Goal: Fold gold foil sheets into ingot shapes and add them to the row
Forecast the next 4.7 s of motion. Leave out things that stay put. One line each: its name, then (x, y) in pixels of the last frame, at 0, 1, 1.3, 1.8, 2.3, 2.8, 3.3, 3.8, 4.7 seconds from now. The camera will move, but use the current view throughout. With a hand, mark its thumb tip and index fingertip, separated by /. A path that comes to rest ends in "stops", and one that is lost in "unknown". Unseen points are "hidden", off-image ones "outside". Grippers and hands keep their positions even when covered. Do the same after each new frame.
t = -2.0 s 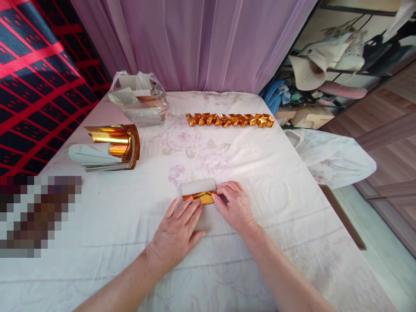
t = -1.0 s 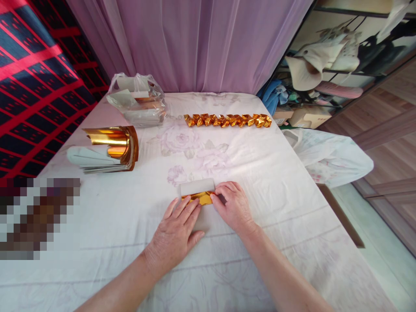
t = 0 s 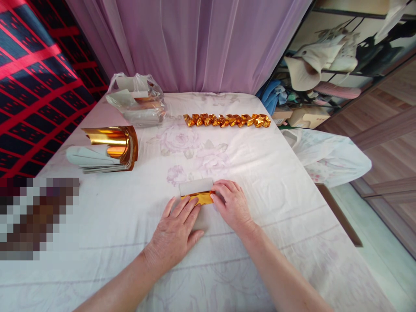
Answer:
left hand: (203, 229)/(202, 207) (203, 228)/(202, 205) (203, 228)/(201, 205) (203, 228)/(201, 206) (202, 227)/(202, 206) (204, 227)/(203, 205) (196, 229)/(195, 208) (185, 230)/(187, 209) (185, 223)/(185, 211)
right hand: (214, 193)/(211, 191) (205, 199)/(208, 197) (208, 199)/(208, 196) (217, 199)/(208, 197) (214, 195)/(209, 197) (208, 197)/(209, 197) (209, 197)/(210, 197) (209, 196)/(209, 198) (199, 213)/(190, 201)

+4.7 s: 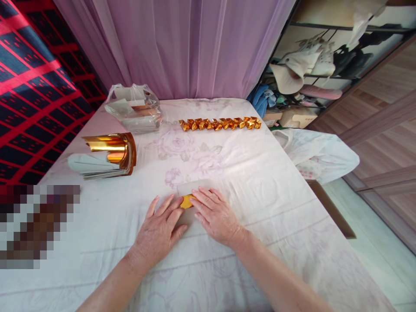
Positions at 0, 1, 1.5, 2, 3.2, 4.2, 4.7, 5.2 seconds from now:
left hand: (184, 223)/(184, 212) (185, 220)/(188, 206) (183, 217)/(188, 203) (184, 218)/(188, 204) (186, 221)/(188, 209) stops
right hand: (197, 212)/(188, 202) (202, 215)/(202, 194) (191, 220)/(191, 198) (201, 215)/(202, 196) (204, 208)/(200, 197) (197, 215)/(188, 203) (193, 216)/(191, 198) (197, 211)/(199, 193)

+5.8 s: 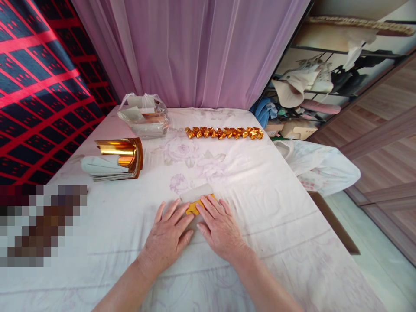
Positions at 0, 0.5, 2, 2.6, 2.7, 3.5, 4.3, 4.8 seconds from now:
left hand: (191, 228)/(194, 216) (191, 228)/(195, 216) (191, 229)/(196, 216) (192, 228)/(195, 217) (191, 226)/(195, 219) (191, 222)/(195, 218) (187, 220)/(192, 218) (185, 220)/(191, 217)
right hand: (198, 222)/(195, 206) (200, 221)/(198, 204) (206, 216)/(206, 199) (207, 219)/(202, 205) (206, 220)/(199, 210) (198, 221)/(195, 222) (200, 219)/(200, 224) (203, 217)/(203, 222)

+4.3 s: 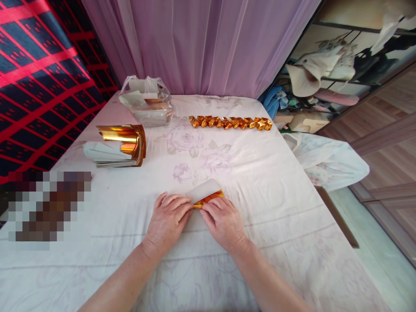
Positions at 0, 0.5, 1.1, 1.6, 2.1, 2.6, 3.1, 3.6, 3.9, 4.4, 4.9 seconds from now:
left hand: (190, 209)/(195, 207) (188, 209)/(194, 206) (188, 209)/(195, 207) (186, 212)/(199, 203) stops

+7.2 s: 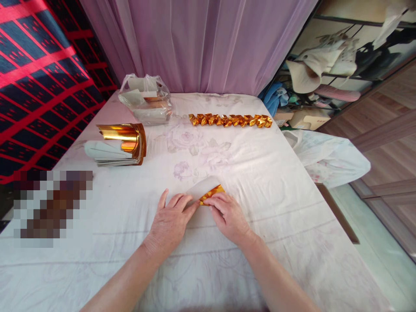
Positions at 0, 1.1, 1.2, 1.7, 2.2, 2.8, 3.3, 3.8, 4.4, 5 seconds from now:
left hand: (183, 211)/(198, 202) (183, 212)/(198, 205) (182, 212)/(197, 205) (182, 211)/(196, 205) (181, 211)/(195, 205) (181, 211)/(196, 205) (183, 211)/(196, 205) (199, 219)/(202, 209) (199, 215)/(201, 202) (202, 220)/(206, 208)

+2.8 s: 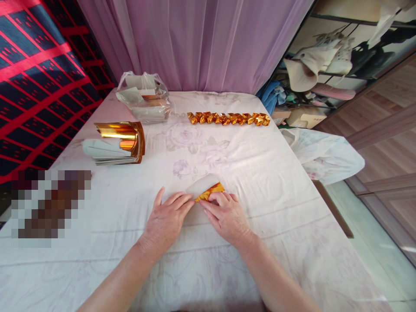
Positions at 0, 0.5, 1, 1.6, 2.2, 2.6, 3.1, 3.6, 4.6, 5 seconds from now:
left hand: (180, 209)/(195, 203) (182, 208)/(195, 202) (199, 216)/(201, 207) (199, 213)/(201, 199) (202, 217)/(205, 206) (202, 217)/(205, 205) (200, 216)/(204, 205) (200, 216)/(205, 205) (201, 214)/(201, 198) (200, 214)/(200, 197)
right hand: (206, 209)/(199, 202) (211, 208)/(204, 205) (210, 208)/(204, 205) (209, 206)/(201, 199) (210, 204)/(203, 198) (210, 203)/(203, 196) (213, 206)/(202, 201) (211, 202)/(203, 196) (211, 201)/(204, 196) (209, 207)/(201, 202)

